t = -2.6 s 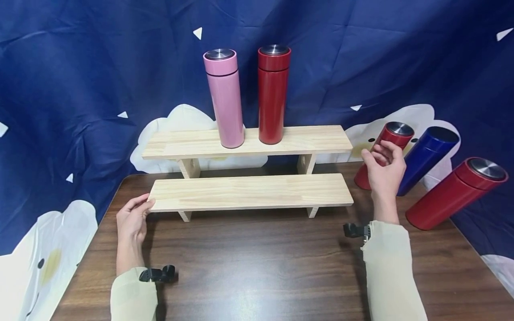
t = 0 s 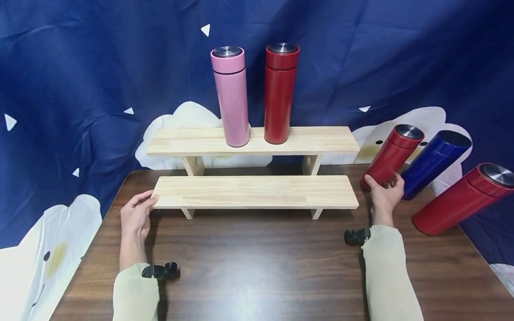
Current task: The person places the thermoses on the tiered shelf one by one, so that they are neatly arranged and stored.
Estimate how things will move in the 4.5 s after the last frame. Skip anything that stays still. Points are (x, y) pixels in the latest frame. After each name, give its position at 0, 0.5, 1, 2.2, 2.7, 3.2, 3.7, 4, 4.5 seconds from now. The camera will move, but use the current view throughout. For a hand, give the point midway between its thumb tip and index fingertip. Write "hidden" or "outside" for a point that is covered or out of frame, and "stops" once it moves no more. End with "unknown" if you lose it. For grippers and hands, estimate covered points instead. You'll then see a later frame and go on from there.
red thermos with silver lid: (391, 158) (391, 158) (392, 158) (397, 150) (400, 149) (399, 146) (395, 143) (395, 138) (393, 128)
right hand: (384, 173) (385, 172) (386, 172) (381, 166) (380, 166) (378, 164) (374, 161) (374, 158) (370, 150)

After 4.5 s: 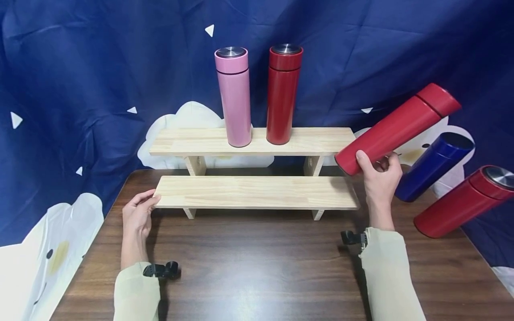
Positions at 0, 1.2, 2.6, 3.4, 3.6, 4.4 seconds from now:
red thermos with silver lid: (396, 129) (384, 108) (337, 93) (332, 93) stops
right hand: (372, 151) (358, 134) (329, 116) stops

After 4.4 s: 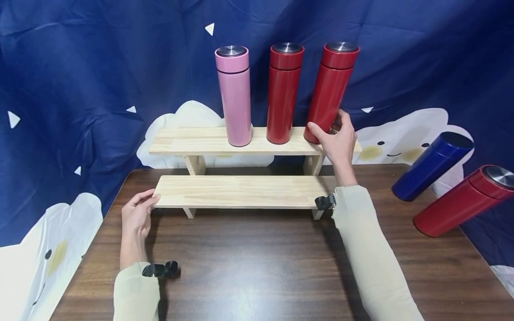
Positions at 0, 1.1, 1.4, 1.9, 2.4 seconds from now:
right hand: (327, 115) (346, 117) (356, 116) (379, 120) (411, 121)

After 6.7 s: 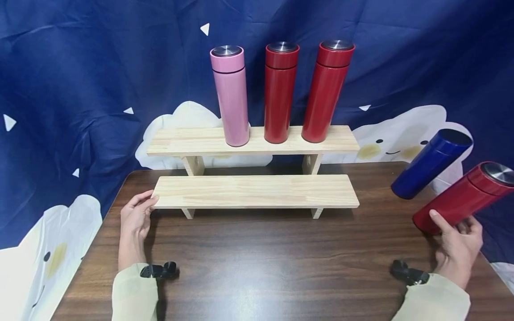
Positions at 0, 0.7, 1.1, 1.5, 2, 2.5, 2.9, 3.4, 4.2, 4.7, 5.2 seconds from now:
red thermos with silver lid: (464, 198) (464, 197) (461, 192) (449, 178) (439, 166) (423, 160) (408, 156) (391, 152) (360, 148) (336, 147) (317, 147)
right hand: (449, 211) (446, 211) (442, 205) (428, 191) (413, 181) (397, 174) (384, 171) (370, 169) (345, 165) (327, 162) (310, 164)

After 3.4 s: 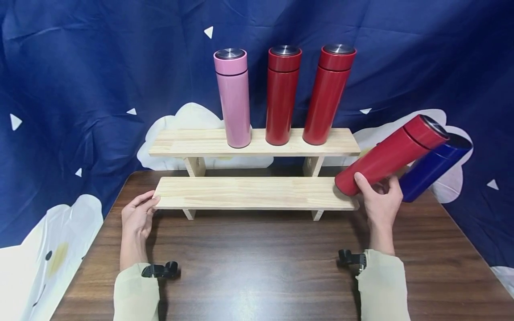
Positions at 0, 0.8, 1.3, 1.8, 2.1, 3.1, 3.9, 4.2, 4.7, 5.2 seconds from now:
red thermos with silver lid: (391, 155) (360, 150) (337, 149) (318, 149) (305, 150) (269, 154) (261, 155) stops
right hand: (371, 172) (346, 167) (328, 165) (311, 166) (300, 167) (271, 169) (265, 170) (265, 170) (266, 170) (272, 171)

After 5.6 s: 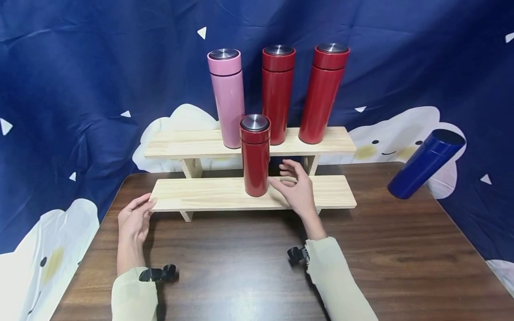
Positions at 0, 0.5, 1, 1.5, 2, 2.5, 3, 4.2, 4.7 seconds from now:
right hand: (282, 169) (311, 167) (334, 165) (360, 165) (378, 168) (397, 173) (411, 179) stops

